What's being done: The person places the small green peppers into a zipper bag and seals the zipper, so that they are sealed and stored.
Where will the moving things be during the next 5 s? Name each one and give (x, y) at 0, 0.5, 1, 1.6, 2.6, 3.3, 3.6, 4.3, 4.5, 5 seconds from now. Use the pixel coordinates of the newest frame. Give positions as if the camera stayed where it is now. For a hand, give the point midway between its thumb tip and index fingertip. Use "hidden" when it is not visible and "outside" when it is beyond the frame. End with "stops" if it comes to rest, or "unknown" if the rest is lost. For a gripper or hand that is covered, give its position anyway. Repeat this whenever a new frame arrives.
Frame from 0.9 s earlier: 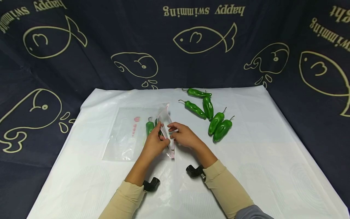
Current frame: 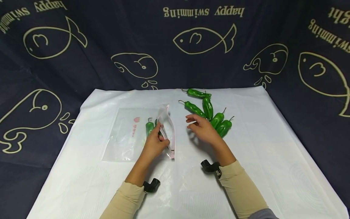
right hand: (188, 122) (198, 120) (206, 118) (217, 119) (227, 123) (226, 124) (227, 125) (227, 122) (227, 121) (223, 119)

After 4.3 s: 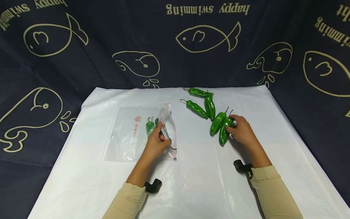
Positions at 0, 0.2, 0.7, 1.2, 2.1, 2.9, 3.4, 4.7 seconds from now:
small green pepper: (225, 131) (226, 131) (222, 130) (216, 130) (198, 132) (183, 135) (179, 137) (175, 136)
right hand: (230, 122) (230, 121) (226, 119) (219, 119) (197, 122) (181, 127) (176, 128) (175, 130)

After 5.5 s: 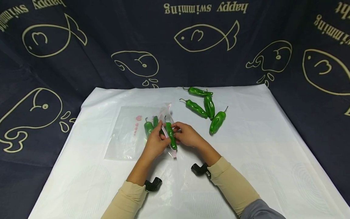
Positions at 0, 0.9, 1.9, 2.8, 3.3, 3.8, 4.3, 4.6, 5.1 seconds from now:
right hand: (173, 131) (172, 130) (183, 126) (212, 118) (225, 115) (224, 115) (221, 116) stops

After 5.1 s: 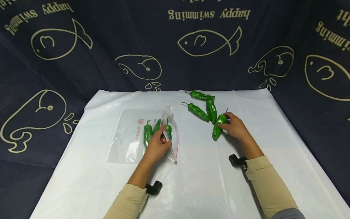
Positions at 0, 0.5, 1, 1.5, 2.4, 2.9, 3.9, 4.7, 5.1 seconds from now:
small green pepper: (219, 127) (219, 127) (219, 127) (216, 128) (202, 130) (194, 131) (175, 136) stops
right hand: (223, 120) (223, 119) (222, 118) (218, 118) (204, 120) (195, 122) (176, 127) (174, 129) (173, 129)

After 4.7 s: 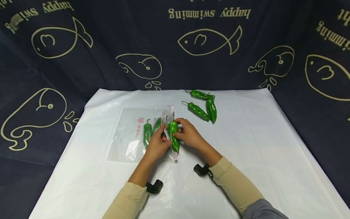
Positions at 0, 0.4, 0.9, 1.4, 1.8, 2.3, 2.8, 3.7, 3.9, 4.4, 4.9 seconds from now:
right hand: (174, 128) (173, 128) (172, 129) (172, 130) (173, 129) (173, 128) (174, 128) (177, 127) (180, 123) (187, 111) (191, 107)

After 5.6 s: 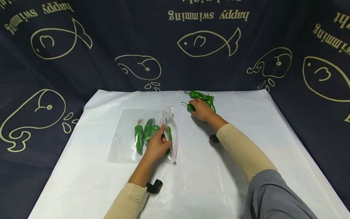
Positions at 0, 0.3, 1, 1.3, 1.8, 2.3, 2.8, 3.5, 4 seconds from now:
small green pepper: (196, 111) (196, 111) (195, 115) (193, 117) (191, 120) (181, 129) (175, 134) (175, 137) (175, 137)
right hand: (190, 107) (191, 107) (189, 108) (190, 108) (190, 110) (181, 119) (175, 125) (175, 127) (176, 128)

